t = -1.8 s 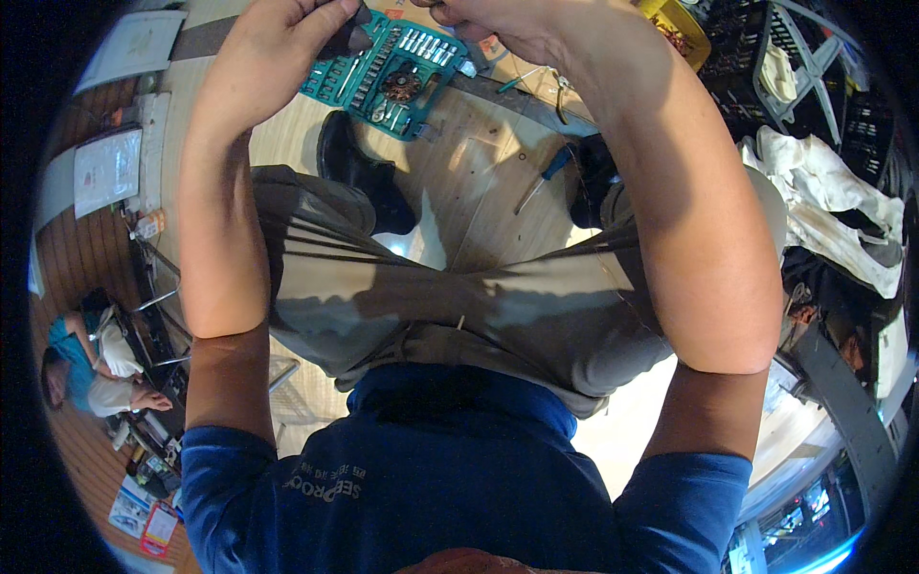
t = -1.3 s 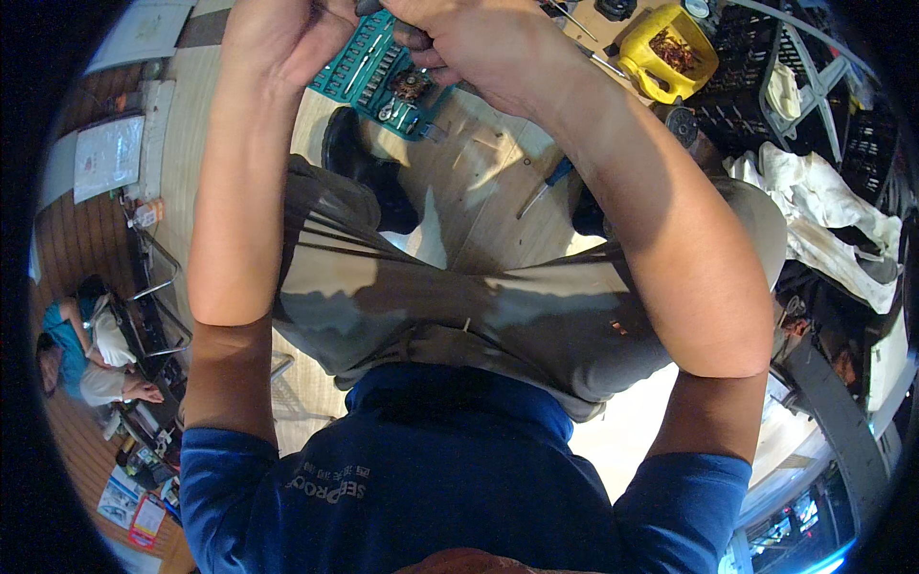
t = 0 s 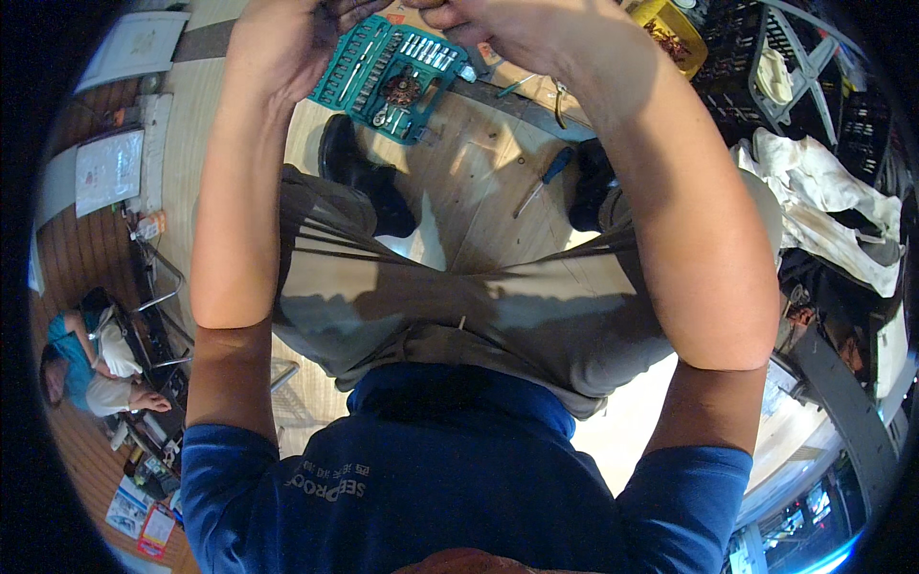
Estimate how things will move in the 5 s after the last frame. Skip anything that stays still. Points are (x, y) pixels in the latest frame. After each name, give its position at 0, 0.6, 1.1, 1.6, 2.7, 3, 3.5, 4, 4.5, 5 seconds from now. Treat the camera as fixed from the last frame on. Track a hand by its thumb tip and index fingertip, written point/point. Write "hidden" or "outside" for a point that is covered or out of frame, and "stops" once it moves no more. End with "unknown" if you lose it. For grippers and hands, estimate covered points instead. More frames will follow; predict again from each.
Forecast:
thin copper wire: hidden hidden hidden (337, 20) (296, 21) (308, 21) (327, 23) (332, 23) (337, 24) (328, 29)
left hand: outside outside outside outside outside outside/(394, 20) outside (402, 5)/(402, 17) outside (407, 26)/(409, 42)
right hand: outside outside outside (346, 11)/(338, 31) outside/(371, 27) outside/(420, 20) (364, 10)/(364, 31) outside/(435, 23) (376, 15)/(369, 39) (415, 5)/(420, 7)

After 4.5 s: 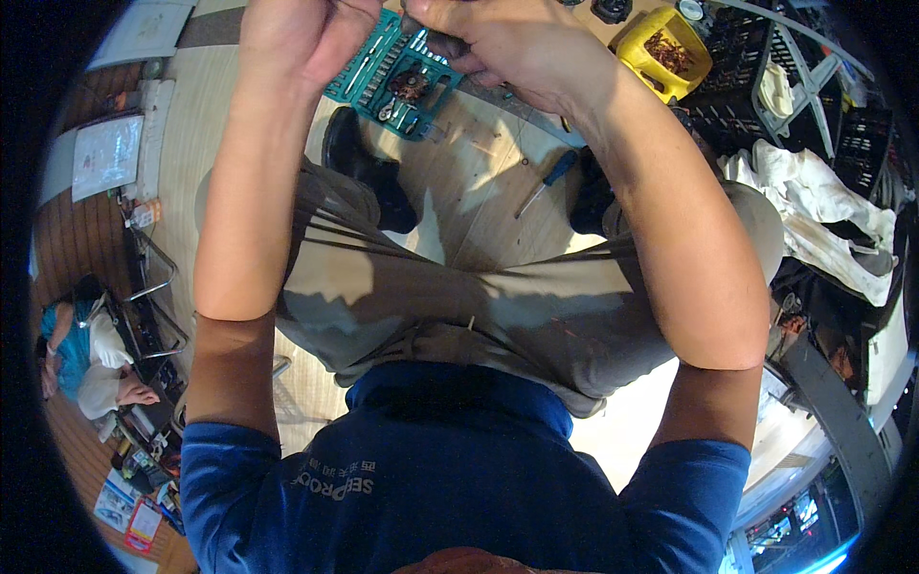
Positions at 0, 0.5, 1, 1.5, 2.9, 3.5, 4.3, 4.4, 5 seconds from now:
thin copper wire: (366, 10) (358, 15) (349, 20) hidden outside outside (426, 5) (449, 19) outside
left hand: outside (437, 18)/(436, 35) outside (439, 19)/(435, 30) outside outside outside/(431, 1) (433, 22)/(436, 37) outside
right hand: (409, 4)/(397, 28) outside/(449, 1) (409, 21)/(410, 44) (466, 7)/(460, 32) outside (411, 27)/(401, 50) (443, 25)/(444, 42) (448, 26)/(444, 45) outside/(435, 7)

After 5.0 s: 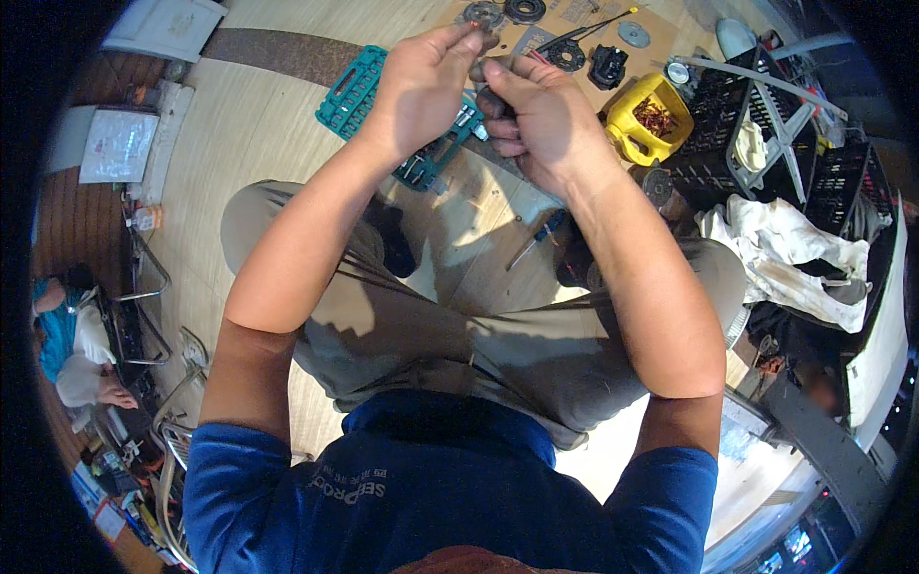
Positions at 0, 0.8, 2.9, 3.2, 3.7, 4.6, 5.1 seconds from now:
thin copper wire: (477, 32) (450, 75) hidden hidden (418, 52) (442, 39) (476, 95)
left hand: (479, 36)/(487, 31) outside/(441, 11) (279, 27)/(298, 17) (384, 31)/(394, 37) (366, 9)/(383, 13) (410, 10)/(439, 13) (466, 110)/(466, 105)
right hand: (487, 66)/(474, 80) (474, 112)/(475, 130) (394, 75)/(409, 92) (408, 66)/(421, 66) (442, 93)/(451, 84) (452, 104)/(444, 109) (496, 90)/(508, 97)

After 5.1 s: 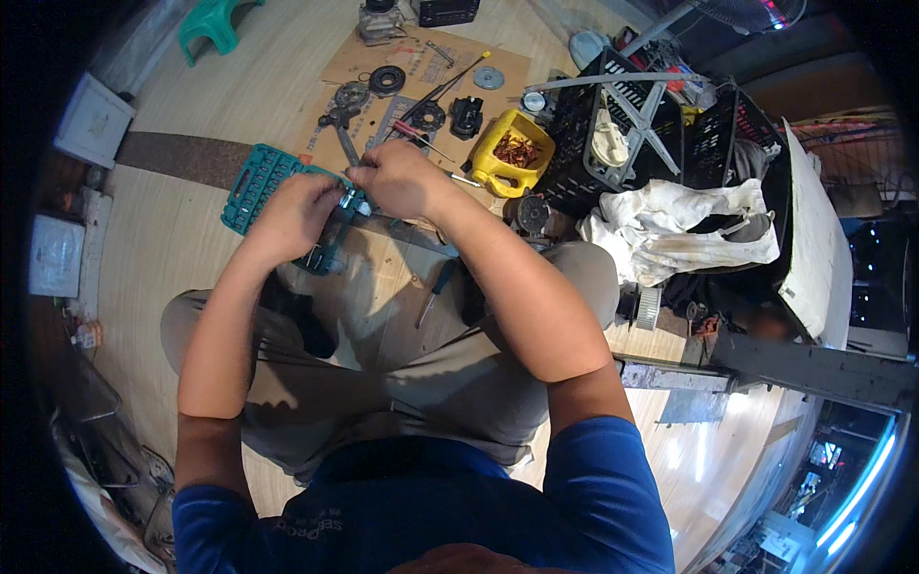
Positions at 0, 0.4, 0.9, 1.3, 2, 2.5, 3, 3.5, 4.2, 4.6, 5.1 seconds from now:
thin copper wire: (342, 184) (302, 136) (341, 185) (302, 129) (302, 226) (291, 151) (327, 179) (301, 137) (351, 167) (327, 140) (339, 160)
left hand: (336, 199)/(336, 194) (270, 119)/(294, 117) (340, 198)/(335, 196) (295, 134)/(313, 126) (290, 208)/(294, 220) (281, 135)/(301, 130) (322, 188)/(318, 198) (269, 126)/(300, 117) (350, 178)/(349, 194) (331, 139)/(346, 138) (338, 166)/(347, 175)
right hand: (355, 176)/(368, 178) (324, 193)/(321, 200) (350, 184)/(363, 174) (318, 186)/(316, 202) (304, 235)/(315, 230) (311, 190)/(304, 199) (331, 183)/(338, 188) (328, 191)/(327, 198) (355, 156)/(357, 165) (340, 156)/(340, 152) (374, 158)/(366, 147)

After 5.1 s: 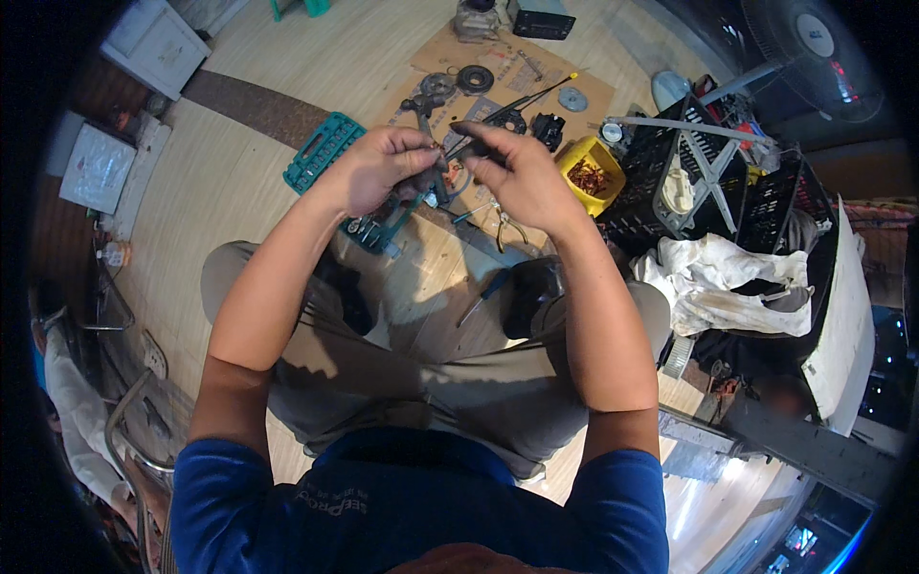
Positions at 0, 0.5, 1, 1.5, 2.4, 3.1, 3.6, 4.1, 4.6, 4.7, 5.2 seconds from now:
thin copper wire: (437, 148) (444, 172) (440, 167) (457, 159) (456, 165) (440, 184) (449, 181) stops
left hand: (434, 153)/(441, 165) (430, 190)/(441, 182) (429, 170)/(433, 170) (449, 159)/(451, 161) (461, 189)/(453, 173) (455, 225)/(460, 199) (447, 203)/(449, 182) (449, 193)/(444, 171) (450, 192)/(445, 182) (452, 197)/(452, 199) (445, 200)/(446, 209)
right hand: (473, 155)/(466, 143) (452, 184)/(447, 157) (449, 176)/(457, 166) (461, 169)/(464, 167) (486, 171)/(486, 174) (451, 199)/(441, 171) (450, 181)/(450, 184) (457, 161)/(452, 163) (462, 164)/(455, 158) (460, 178)/(449, 161) (455, 177)/(445, 166)

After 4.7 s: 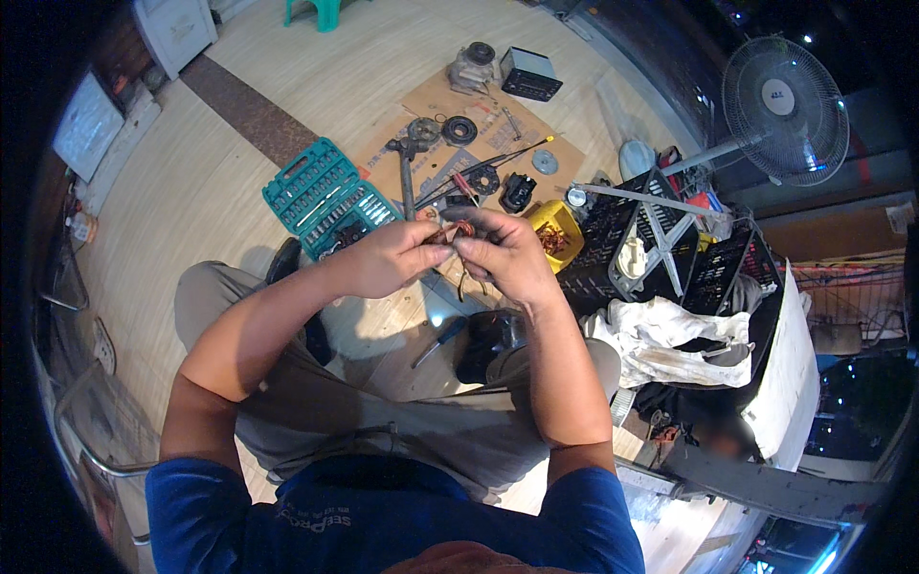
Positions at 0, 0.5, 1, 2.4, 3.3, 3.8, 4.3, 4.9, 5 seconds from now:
left hand: (447, 255)/(445, 254) (441, 256)/(437, 263) (443, 248)/(441, 252) (442, 248)/(442, 268) (440, 233)/(445, 229) (429, 227)/(431, 220) (422, 230)/(428, 222) (432, 241)/(426, 236) (433, 240)/(426, 236)
right hand: (459, 240)/(449, 222) (456, 238)/(446, 226) (459, 221)/(450, 221) (471, 217)/(460, 219) (476, 206)/(459, 212) (488, 206)/(463, 211) (470, 214)/(458, 218) stops

